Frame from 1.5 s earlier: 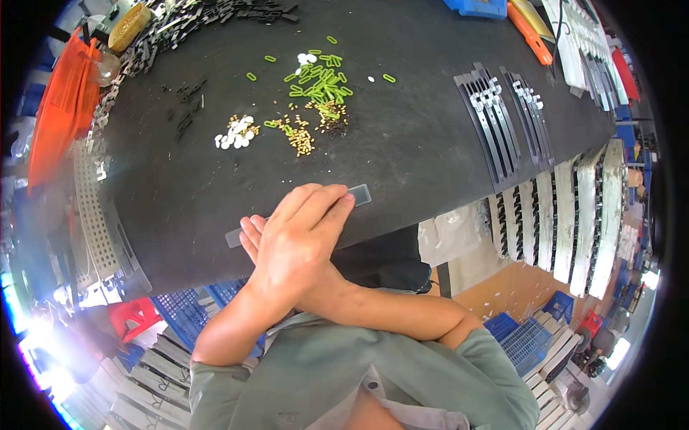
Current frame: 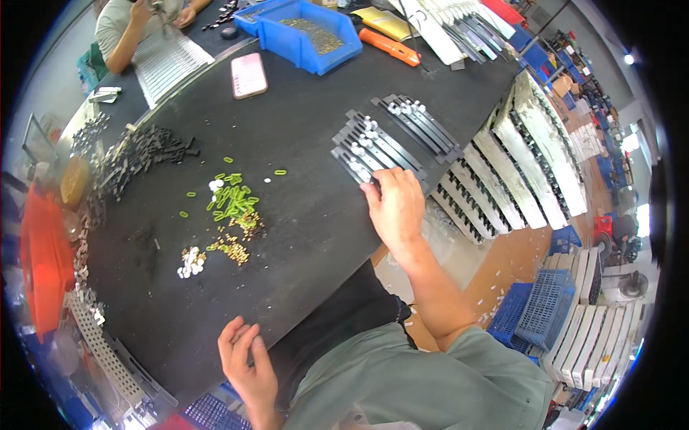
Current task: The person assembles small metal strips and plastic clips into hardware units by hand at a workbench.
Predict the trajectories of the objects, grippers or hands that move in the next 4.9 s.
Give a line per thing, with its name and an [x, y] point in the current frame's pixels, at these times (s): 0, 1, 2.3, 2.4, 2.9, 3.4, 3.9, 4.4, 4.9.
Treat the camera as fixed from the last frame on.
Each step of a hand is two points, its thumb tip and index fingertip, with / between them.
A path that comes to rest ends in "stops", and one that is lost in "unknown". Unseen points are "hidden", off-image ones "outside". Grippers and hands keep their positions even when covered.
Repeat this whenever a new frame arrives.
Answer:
small silver and black clip: hidden hidden [294, 296] [293, 299] [258, 319] [259, 333] [272, 316] [269, 318] [232, 339]
left hand: [258, 340]/[257, 329] [135, 324]/[126, 316] [157, 279]/[153, 274] [165, 292]/[161, 286] [199, 349]/[192, 343] [243, 343]/[234, 333] [231, 329]/[220, 316] [213, 307]/[210, 304] [219, 333]/[217, 331]
right hand: [366, 186]/[376, 181] [349, 220]/[344, 195] [302, 296]/[293, 287] [300, 296]/[291, 288] [267, 320]/[254, 311] [269, 328]/[256, 323] [280, 315]/[271, 307] [270, 313]/[261, 306] [225, 329]/[227, 332]

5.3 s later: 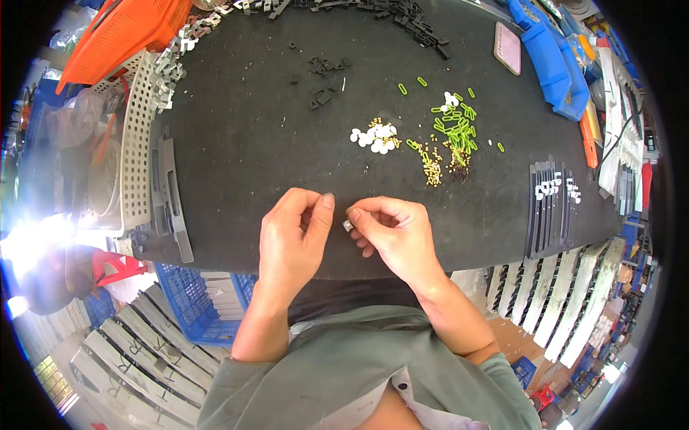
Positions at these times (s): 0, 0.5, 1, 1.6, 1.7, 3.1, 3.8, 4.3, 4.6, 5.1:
small silver and black clip: [349, 225] [358, 226] [409, 262] [411, 256] [409, 257] [404, 274] [467, 218] [460, 220] stops
left hand: [330, 201]/[322, 211] [325, 203]/[320, 202] [327, 173]/[323, 167] [391, 269]/[403, 258] [390, 270]/[403, 258] [390, 271]/[391, 264] [415, 197]/[411, 186] [409, 188]/[411, 187] [437, 226]/[439, 218] [447, 234]/[451, 225]
right hand: [353, 213]/[346, 214] [371, 227]/[360, 221] [413, 269]/[408, 255] [412, 262]/[404, 247] [412, 262]/[404, 246] [404, 283]/[402, 265] [473, 226]/[472, 215] [462, 231]/[465, 217] [452, 236]/[458, 217] [448, 236]/[457, 220]

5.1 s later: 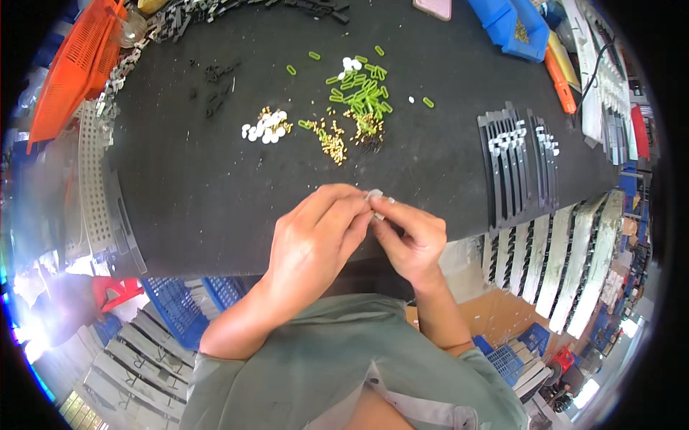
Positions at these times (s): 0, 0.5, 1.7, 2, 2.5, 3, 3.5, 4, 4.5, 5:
small silver and black clip: [377, 202] [371, 207] [388, 202] [368, 207] [353, 231] [348, 205] [359, 203] [337, 219] [327, 216] [330, 218]
short gray metal strip: hidden hidden hidden hidden hidden hidden [229, 189] [270, 237] [293, 234] [300, 235]
left hand: [361, 218]/[359, 208] [333, 227]/[330, 218] [344, 220]/[343, 215] [367, 220]/[362, 218] [332, 238]/[340, 221] [182, 50]/[172, 46] [200, 205]/[196, 186] [284, 251]/[274, 233] [304, 242]/[297, 224] [305, 244]/[304, 219]
right hand: [373, 220]/[374, 200] [372, 221]/[373, 200] [407, 206]/[393, 195] [392, 211]/[375, 201] [351, 233]/[343, 215] [348, 209]/[343, 200] [357, 208]/[354, 198] [338, 222]/[331, 211] [326, 225]/[319, 208] [328, 225]/[320, 211]

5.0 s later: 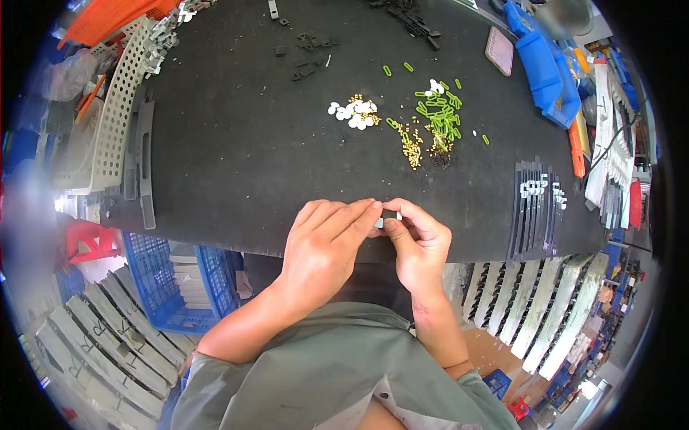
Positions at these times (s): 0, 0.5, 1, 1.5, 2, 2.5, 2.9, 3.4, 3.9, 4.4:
small silver and black clip: [390, 214] [385, 218] [386, 218] [396, 210] [394, 215] [387, 223] [390, 217] [386, 230] [414, 220] [420, 212]
short gray metal strip: [364, 223] [361, 226] [336, 220] [353, 215] [348, 214] [357, 222] [359, 215] [352, 232] [371, 218] [375, 208]
left hand: [363, 233]/[376, 207] [360, 236]/[373, 209] [358, 239]/[371, 211] [373, 235]/[376, 201] [373, 226]/[377, 215] [367, 230]/[370, 222] [373, 226]/[376, 211] [365, 242]/[369, 219] outside [301, 15]/[309, 3]
right hand: [385, 220]/[383, 204] [381, 223]/[378, 207] [383, 221]/[379, 207] [393, 215]/[388, 202] [386, 220]/[384, 205] [381, 228]/[379, 215] [385, 223]/[385, 208] [380, 234]/[377, 221] [407, 222]/[406, 214] [414, 216]/[414, 204]

